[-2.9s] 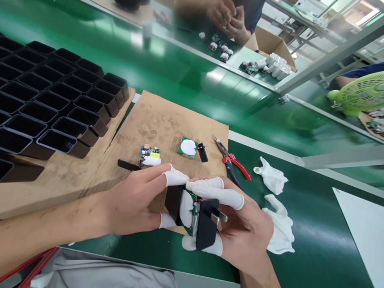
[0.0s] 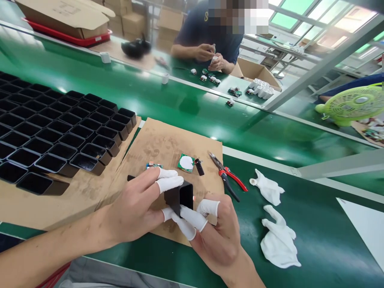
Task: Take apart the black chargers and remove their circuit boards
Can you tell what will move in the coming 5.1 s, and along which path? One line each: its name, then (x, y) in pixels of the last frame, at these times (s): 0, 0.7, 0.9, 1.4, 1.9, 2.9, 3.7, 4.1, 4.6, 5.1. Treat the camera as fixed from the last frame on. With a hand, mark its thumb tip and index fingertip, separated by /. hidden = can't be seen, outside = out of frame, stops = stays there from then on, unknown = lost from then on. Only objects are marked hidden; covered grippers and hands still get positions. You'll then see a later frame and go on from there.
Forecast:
black charger casing: (179, 198) (180, 196) (182, 201) (180, 221) (179, 222) (181, 228) (178, 210) (180, 214) (177, 215) (175, 213)
circuit board with black plug cap: hidden hidden (196, 198) (187, 201) (189, 200) (188, 197) (227, 215) (213, 232) (204, 230) (198, 225)
left hand: (163, 196)/(186, 181) (184, 212)/(182, 182) (185, 227)/(184, 187) (175, 232)/(187, 202) (172, 234)/(187, 206) outside/(183, 197) (178, 222)/(182, 189) (179, 222)/(188, 196) (177, 223)/(191, 196) (175, 219)/(191, 194)
right hand: (182, 211)/(176, 209) (200, 211)/(195, 199) (212, 206)/(209, 198) (191, 202)/(189, 210) (196, 205)/(195, 220) (187, 214)/(187, 205) (219, 235)/(213, 191) (188, 264)/(206, 208) (185, 254)/(200, 207) (181, 245)/(196, 201)

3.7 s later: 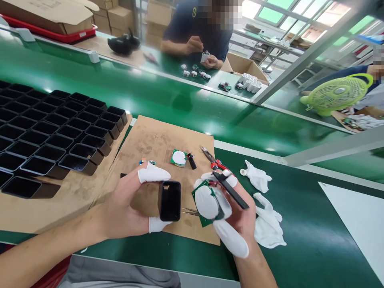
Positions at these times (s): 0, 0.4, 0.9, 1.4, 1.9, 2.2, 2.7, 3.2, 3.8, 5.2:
circuit board with black plug cap: (213, 200) (201, 217) (193, 216) (188, 212) (187, 212) (185, 211) (184, 211) stops
left hand: (171, 212)/(172, 181) (172, 213)/(178, 187) (170, 214)/(181, 187) (169, 210)/(182, 185) (167, 207)/(178, 185) (168, 208)/(178, 186) (170, 209)/(175, 186) (168, 208)/(178, 187) (171, 211)/(179, 187) (168, 210)/(176, 188)
right hand: (206, 219)/(201, 180) (180, 248)/(194, 196) (177, 241)/(189, 196) (174, 233)/(185, 191) (174, 232)/(185, 190) (173, 231)/(182, 188) (173, 229)/(181, 186) (174, 228)/(180, 189) (172, 226)/(179, 192) (171, 225)/(177, 193)

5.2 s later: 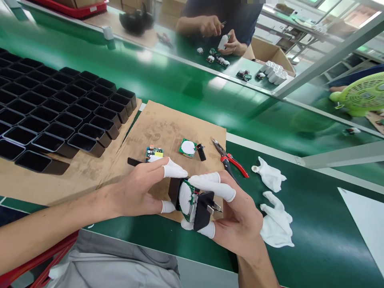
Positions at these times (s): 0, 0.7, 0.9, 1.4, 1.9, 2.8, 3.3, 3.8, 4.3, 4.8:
black charger casing: (175, 193) (175, 191) (174, 192) (174, 191) (175, 191) (180, 192) (179, 191) (177, 189) (174, 184) outside
circuit board with black plug cap: (193, 203) (193, 202) (192, 202) (192, 201) (190, 200) (188, 191) (189, 191) (189, 190) (187, 187) outside
left hand: (175, 200)/(187, 178) (175, 201)/(188, 177) (175, 200)/(187, 177) (174, 197)/(185, 176) (175, 197)/(186, 177) (179, 198)/(188, 177) (178, 198)/(188, 176) (176, 198)/(187, 176) (172, 196)/(190, 173) outside
right hand: (180, 215)/(190, 184) (181, 215)/(192, 181) (179, 214)/(189, 181) (179, 215)/(189, 181) (180, 209)/(187, 177) (196, 192)/(189, 170) (181, 197)/(185, 170) (175, 198)/(186, 164) (198, 198)/(197, 162) unknown

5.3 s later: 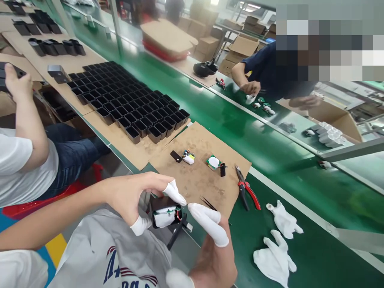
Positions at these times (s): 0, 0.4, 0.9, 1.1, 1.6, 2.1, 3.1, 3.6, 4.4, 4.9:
black charger casing: (163, 210) (148, 186) (156, 173) (155, 174) (154, 194) (170, 210) (158, 198) stops
circuit board with black plug cap: (170, 217) (162, 195) (168, 183) (170, 183) (171, 195) (199, 228) (171, 206) (172, 207) stops
left hand: (144, 224)/(180, 212) (138, 196)/(157, 187) (147, 182)/(170, 172) (144, 184)/(168, 174) (155, 210)/(169, 180) (163, 223)/(172, 188) (158, 210)/(168, 181) (159, 210)/(170, 182) (161, 210)/(170, 182) (163, 213)/(171, 183)
right hand: (163, 245)/(193, 210) (154, 194)/(166, 188) (157, 182)/(169, 178) (160, 183)/(172, 178) (156, 207)/(171, 187) (179, 264)/(204, 210) (144, 223)/(176, 188) (148, 223)/(177, 190) stops

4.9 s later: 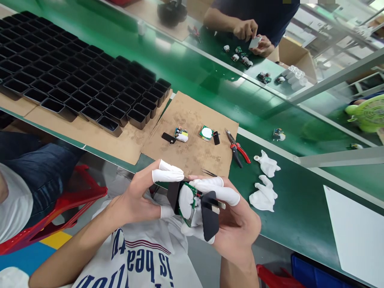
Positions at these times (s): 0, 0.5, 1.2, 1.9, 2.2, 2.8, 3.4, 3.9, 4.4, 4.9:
left hand: (181, 207)/(183, 179) (181, 206)/(185, 180) (185, 216)/(185, 179) (181, 206)/(186, 180) (180, 206)/(186, 181) (181, 208)/(186, 180) (180, 209)/(184, 180) (180, 211)/(185, 181) (184, 211)/(189, 183) (188, 217)/(189, 184)
right hand: (173, 227)/(199, 190) (174, 227)/(197, 190) (173, 229)/(197, 191) (174, 225)/(198, 191) (175, 225)/(199, 191) (180, 219)/(199, 191) (186, 217)/(204, 193) (186, 217)/(202, 195) (179, 222)/(199, 194) (176, 224)/(195, 192)

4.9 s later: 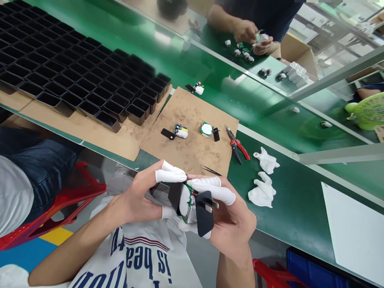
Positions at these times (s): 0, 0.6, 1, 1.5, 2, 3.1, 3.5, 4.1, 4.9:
black charger casing: (175, 197) (182, 193) (179, 195) (176, 194) (175, 194) (176, 192) (180, 191) (198, 151) (207, 135)
circuit board with black plug cap: (193, 206) (220, 211) (206, 208) (198, 204) (195, 202) (190, 196) (190, 190) (227, 147) (255, 136)
left hand: (186, 212)/(187, 179) (183, 208)/(185, 175) (184, 208)/(191, 178) (182, 206)/(189, 177) (180, 203)/(187, 177) (181, 206)/(185, 178) (185, 207)/(185, 176) (198, 164)/(210, 141) (204, 146)/(212, 126)
right hand: (174, 219)/(193, 187) (197, 240)/(224, 190) (181, 233)/(208, 190) (176, 223)/(200, 188) (176, 218)/(197, 186) (169, 217)/(186, 180) (186, 186)/(192, 169) (203, 169)/(209, 139) (229, 155)/(241, 134)

